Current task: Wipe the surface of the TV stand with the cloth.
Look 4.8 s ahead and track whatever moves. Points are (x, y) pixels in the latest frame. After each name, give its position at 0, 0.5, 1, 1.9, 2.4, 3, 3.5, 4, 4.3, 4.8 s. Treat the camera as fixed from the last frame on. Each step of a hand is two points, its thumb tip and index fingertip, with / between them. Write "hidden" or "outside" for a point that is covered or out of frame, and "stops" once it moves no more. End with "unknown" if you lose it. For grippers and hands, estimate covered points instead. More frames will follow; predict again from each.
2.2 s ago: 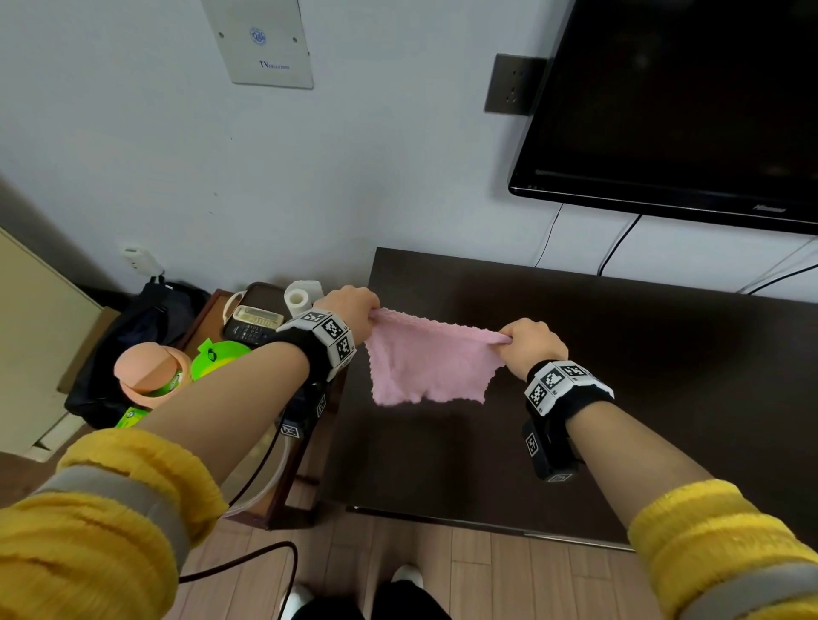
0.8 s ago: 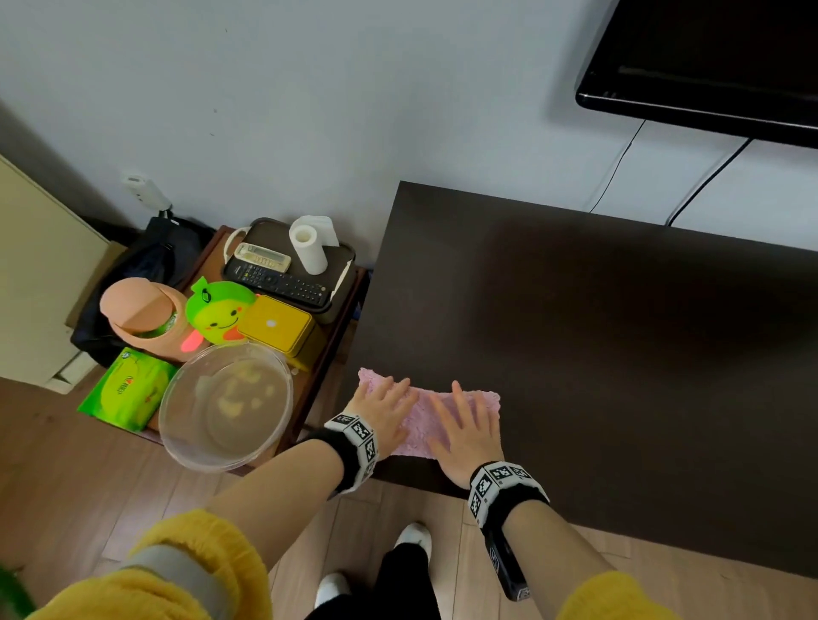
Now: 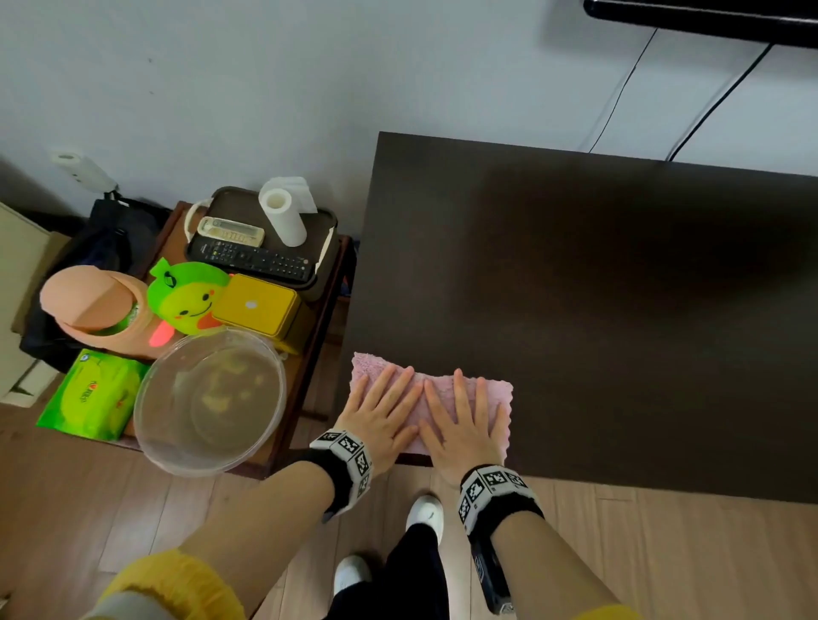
pink cloth: (428, 409) (436, 269) (440, 165) (492, 186) (475, 297) (465, 419) (559, 440) (566, 363) (573, 294) (577, 219)
left hand: (413, 423)/(404, 400) (429, 274)/(426, 244) (430, 166)/(431, 146) (484, 192)/(482, 169) (465, 307)/(465, 273) (459, 433)/(455, 389) (571, 463)/(549, 408) (576, 378)/(551, 336) (585, 299)/(562, 269) (576, 226)/(570, 198)
right hand: (426, 421)/(432, 379) (431, 280)/(434, 250) (434, 168)/(437, 148) (489, 195)/(491, 170) (471, 305)/(473, 275) (461, 431)/(466, 388) (552, 448)/(551, 405) (562, 371)/(556, 336) (566, 303)/(563, 272) (575, 226)/(575, 201)

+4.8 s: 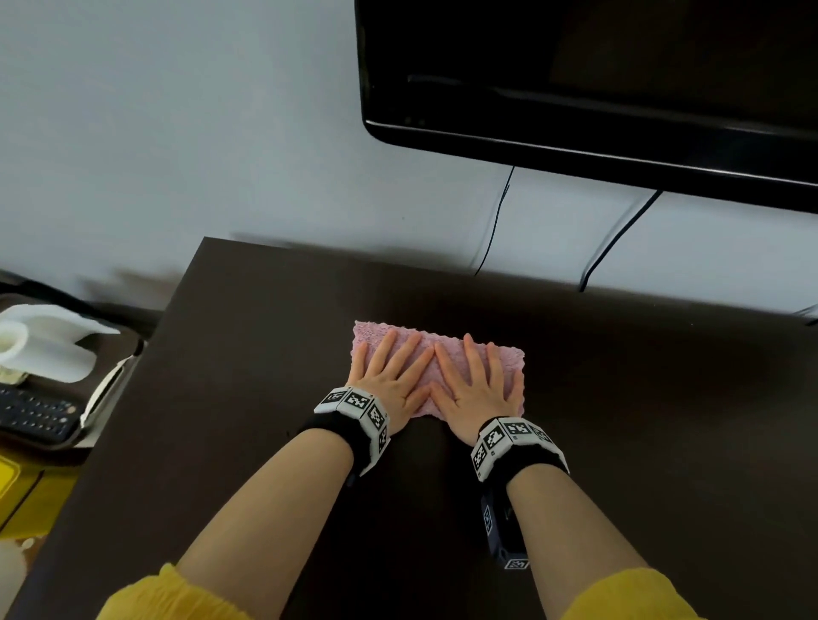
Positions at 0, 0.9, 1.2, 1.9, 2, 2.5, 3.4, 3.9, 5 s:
pink cloth: (436, 373) (508, 306) (529, 335) (570, 560) outside outside outside (679, 445) (708, 336)
left hand: (429, 387)/(429, 343) (507, 317)/(502, 283) (527, 347)/(519, 308) (593, 615)/(555, 515) outside/(557, 574) outside outside (677, 458)/(664, 409) (700, 345)/(691, 310)
right hand: (430, 385)/(438, 345) (511, 317)/(510, 284) (528, 347)/(526, 308) (555, 570)/(559, 504) outside/(560, 562) outside outside (682, 457)/(672, 410) (717, 347)/(702, 313)

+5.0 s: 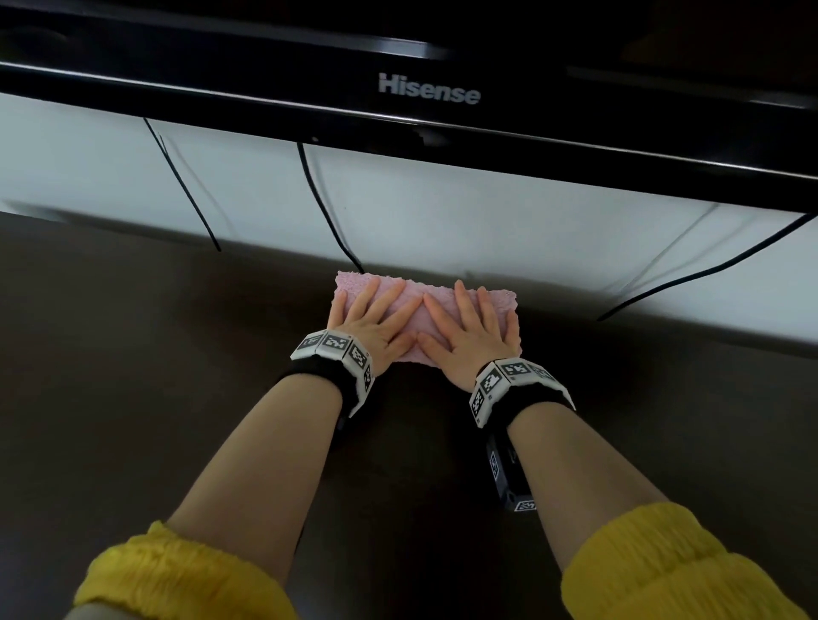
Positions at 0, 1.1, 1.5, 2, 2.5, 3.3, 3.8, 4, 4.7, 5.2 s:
pink cloth: (426, 321) outside outside outside outside (586, 362) (649, 358) (683, 370) (726, 594) outside
left hand: (412, 331)/(417, 291) outside outside outside outside (578, 370)/(576, 327) (640, 364)/(631, 322) (675, 382)/(662, 336) (727, 617)/(699, 538) unknown
right hand: (419, 333)/(427, 294) outside outside outside outside (594, 376)/(589, 330) (659, 371)/(647, 327) (692, 386)/(678, 341) (728, 619)/(711, 543) outside

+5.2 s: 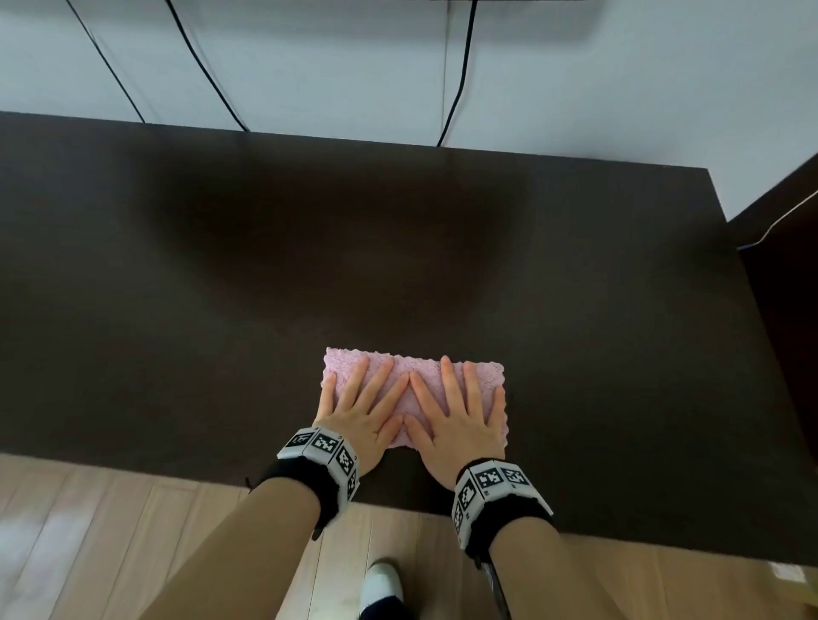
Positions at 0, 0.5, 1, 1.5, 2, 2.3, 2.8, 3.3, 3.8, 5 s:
pink cloth: (413, 403) (511, 493) (568, 430) (548, 250) (545, 174) (545, 167) (598, 175) (626, 224) (649, 385) (755, 456)
right hand: (411, 417)/(417, 367) (516, 513)/(511, 454) (566, 445)/(562, 395) (550, 255)/(546, 229) (546, 176)/(543, 157) (551, 168)/(545, 149) (602, 180)/(596, 158) (630, 232)/(623, 206) (653, 401)/(646, 359) (775, 484)/(751, 424)

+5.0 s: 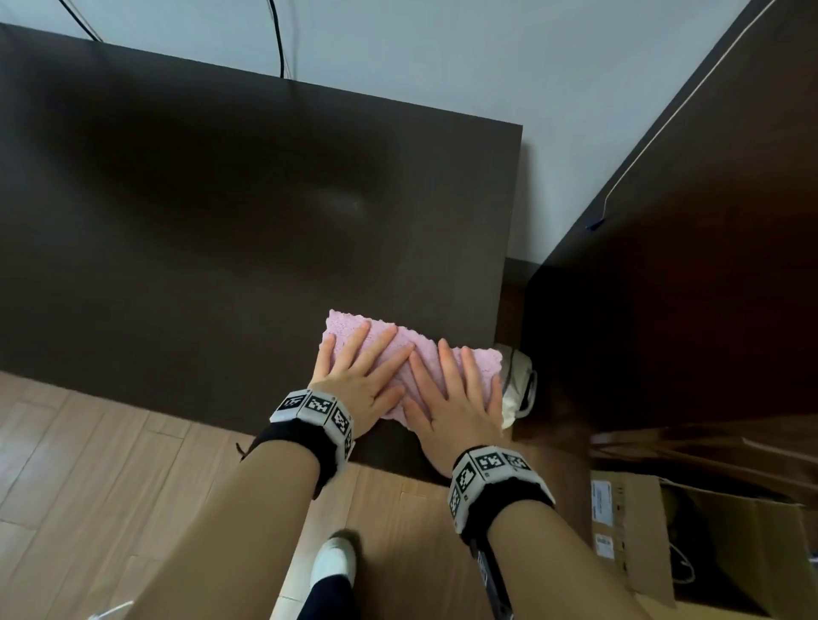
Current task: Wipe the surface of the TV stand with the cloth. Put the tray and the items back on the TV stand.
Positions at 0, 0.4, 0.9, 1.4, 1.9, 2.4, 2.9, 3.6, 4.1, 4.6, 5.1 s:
pink cloth: (410, 376) (432, 273) (455, 185) (458, 152) (446, 198) (353, 298) (310, 368) outside outside outside outside
left hand: (403, 386)/(407, 336) (424, 257)/(430, 224) (450, 159)/(455, 136) (458, 127)/(458, 106) (440, 175)/(437, 150) (327, 289)/(327, 252) (252, 354)/(262, 340) outside outside outside outside
right hand: (405, 398)/(420, 348) (434, 259)/(436, 231) (458, 166)/(461, 142) (468, 133)/(465, 111) (449, 177)/(447, 152) (331, 291)/(342, 254) (282, 352)/(283, 323) outside outside outside outside

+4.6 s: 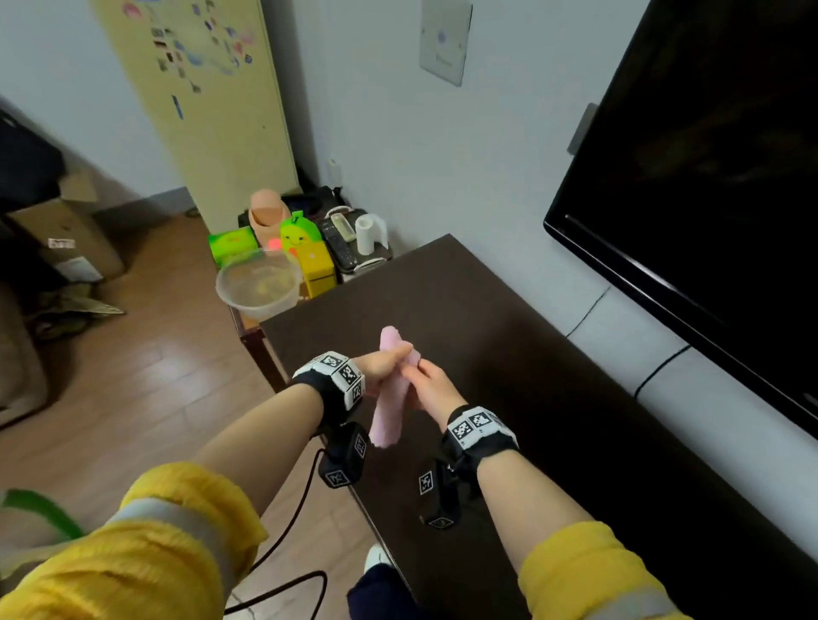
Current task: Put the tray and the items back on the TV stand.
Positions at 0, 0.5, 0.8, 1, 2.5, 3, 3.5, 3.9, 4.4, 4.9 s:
pink cloth: (391, 387) (359, 359) (351, 359) (361, 348) stops
dark tray with white handles, holding remotes and a paper roll: (353, 239) (353, 239) (353, 239) (353, 239) (353, 239) (353, 239) (355, 240) (359, 233) (367, 193) (352, 187)
left hand: (412, 344)/(405, 372) (339, 323)/(341, 315) (324, 315)/(330, 310) (329, 293)/(331, 280) (272, 196)/(276, 203) (327, 200)/(326, 201) (340, 213)/(336, 211) (349, 211)/(339, 209) (350, 170)/(346, 172) (334, 162)/(332, 166)
right hand: (398, 362)/(394, 360) (369, 335)/(377, 342) (367, 327)/(372, 336) (376, 323)/(396, 323) (302, 242)/(309, 249) (369, 249)/(378, 260) (370, 263)/(371, 268) (377, 257)/(377, 258) (391, 219)/(392, 222) (383, 213)/(383, 219)

